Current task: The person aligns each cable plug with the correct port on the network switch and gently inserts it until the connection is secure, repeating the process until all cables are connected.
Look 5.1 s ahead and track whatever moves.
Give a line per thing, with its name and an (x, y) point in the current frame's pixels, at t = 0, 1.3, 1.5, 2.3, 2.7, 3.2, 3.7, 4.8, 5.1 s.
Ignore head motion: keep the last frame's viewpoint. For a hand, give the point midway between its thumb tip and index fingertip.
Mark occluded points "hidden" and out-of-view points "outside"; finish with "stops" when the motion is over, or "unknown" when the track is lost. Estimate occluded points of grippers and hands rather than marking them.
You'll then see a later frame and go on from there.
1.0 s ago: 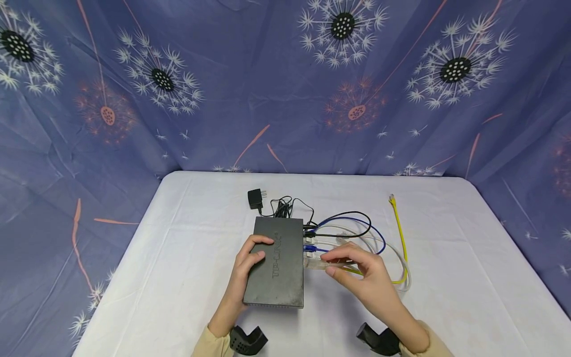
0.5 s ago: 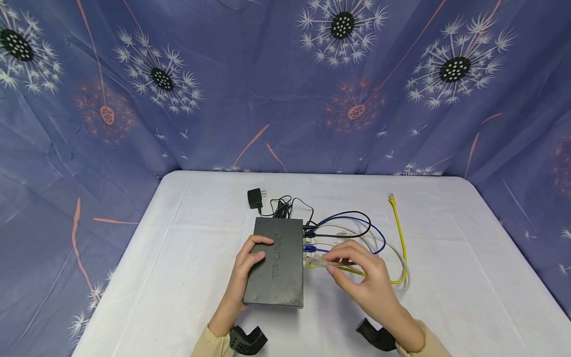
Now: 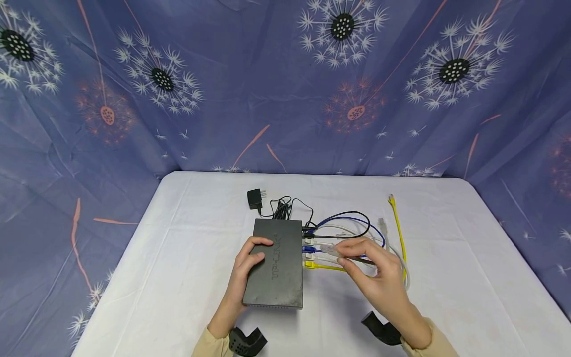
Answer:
light gray ethernet cable: (357, 258) (380, 262) (379, 264) (376, 266) (372, 267) (370, 268) (367, 265) (368, 268) (370, 269)
right hand: (343, 258) (330, 271) (327, 271) (325, 273) (324, 273) (322, 272) stops

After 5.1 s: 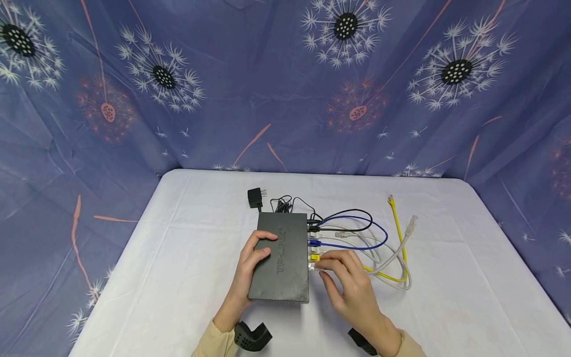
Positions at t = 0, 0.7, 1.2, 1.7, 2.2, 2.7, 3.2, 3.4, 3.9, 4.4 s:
dark gray network switch: (280, 256) (281, 259) (280, 260) (281, 264) (283, 264) (285, 269) (287, 274) (289, 279) (290, 282) (291, 289)
light gray ethernet cable: (379, 270) (388, 267) (391, 261) (390, 260) (386, 289) stops
left hand: (278, 242) (278, 245) (278, 246) (281, 251) (284, 251) (286, 256) (286, 254) (288, 260) (289, 265) (285, 268)
right hand: (323, 268) (344, 251) (352, 250) (354, 252) (328, 264) (307, 298) (308, 303) (310, 308) (308, 313) (310, 322)

